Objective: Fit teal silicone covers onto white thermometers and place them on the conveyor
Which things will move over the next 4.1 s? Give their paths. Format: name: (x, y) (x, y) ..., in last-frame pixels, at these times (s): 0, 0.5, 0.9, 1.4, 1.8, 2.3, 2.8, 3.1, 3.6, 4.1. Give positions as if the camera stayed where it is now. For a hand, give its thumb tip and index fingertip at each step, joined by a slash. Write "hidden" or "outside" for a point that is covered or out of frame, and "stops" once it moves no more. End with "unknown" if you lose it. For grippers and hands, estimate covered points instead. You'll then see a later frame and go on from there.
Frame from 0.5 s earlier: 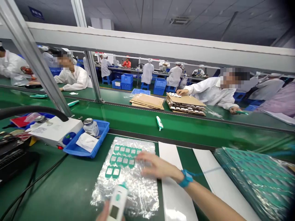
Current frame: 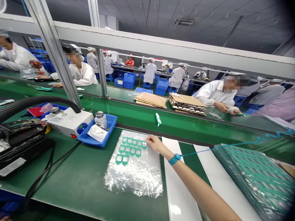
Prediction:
white and teal thermometer: hidden (104, 206) (150, 197) outside (158, 216) (165, 211) (165, 210) (166, 211) (167, 210) (166, 208)
teal silicone cover: (144, 145) (146, 161) (156, 190) (155, 216) (163, 209) (170, 203) (169, 202) (172, 203) (175, 199) (174, 196)
right hand: (147, 141)/(148, 143) (148, 155)/(150, 157) (159, 180)/(160, 185) (161, 207)/(164, 192) (181, 213)/(178, 198) (194, 187)/(190, 186) (193, 187)/(193, 189) (195, 190)/(193, 192) (191, 187)/(193, 192) (178, 190)/(178, 195)

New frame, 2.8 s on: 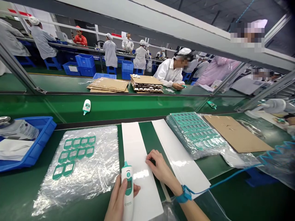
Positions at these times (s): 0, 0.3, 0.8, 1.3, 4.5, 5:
white and teal thermometer: (127, 193) (128, 193) (129, 192) (129, 189) (116, 104) (116, 104)
white and teal thermometer: hidden hidden (181, 104) (181, 104) (163, 101) (97, 148)
left hand: (124, 182)/(122, 175) (125, 184)/(123, 176) (123, 173)/(134, 181) (120, 173)/(129, 173) unknown
right hand: (149, 160)/(148, 163) (149, 163)/(148, 166) (142, 165)/(146, 167) (123, 179)/(129, 180) (160, 97)/(161, 97) (116, 144)/(106, 139)

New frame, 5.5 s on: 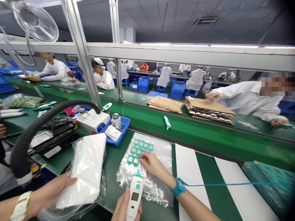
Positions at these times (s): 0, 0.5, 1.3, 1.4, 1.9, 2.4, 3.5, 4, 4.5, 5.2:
white and teal thermometer: (145, 182) (112, 206) (45, 205) (47, 208) (38, 204) (31, 201) (164, 207) (167, 211) outside (186, 214)
teal silicone cover: (136, 161) (136, 161) (137, 164) (136, 164) (137, 164) (141, 165) (170, 195) (170, 202) outside (187, 207)
clear bag of white sheets: hidden (74, 180) (71, 192) (73, 196) (135, 168) stops
right hand: (141, 159)/(141, 162) (138, 156)/(142, 161) (139, 159)/(143, 164) (138, 158)/(143, 164) (139, 159)/(143, 164) (144, 160)/(148, 165) (176, 185)/(177, 193) (172, 194)/(177, 198) outside/(182, 205) (208, 195)/(202, 190)

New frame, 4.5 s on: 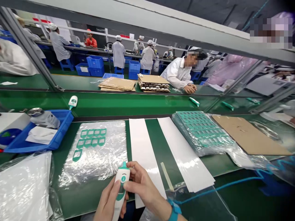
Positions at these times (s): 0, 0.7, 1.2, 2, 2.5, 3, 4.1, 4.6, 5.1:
white and teal thermometer: (120, 192) (136, 168) (135, 166) (133, 166) (131, 168) (131, 170) (132, 172) stops
teal silicone cover: (121, 191) (135, 165) (136, 166) (134, 165) (133, 163) (133, 164) (134, 165) stops
right hand: (124, 187)/(127, 168) (151, 147)/(147, 146) (147, 147)/(145, 149) (145, 146)/(145, 149) (134, 159)/(137, 163) (134, 160)/(137, 164) (134, 160)/(138, 164) (134, 161)/(137, 165) (136, 160)/(136, 159)

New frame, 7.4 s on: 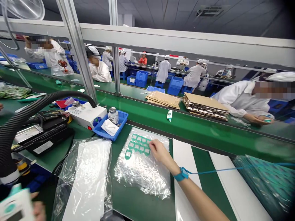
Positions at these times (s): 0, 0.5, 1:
teal silicone cover: (147, 151) (147, 151) (148, 162)
right hand: (151, 144)/(149, 148) (149, 147)/(151, 149) (150, 156)/(153, 159)

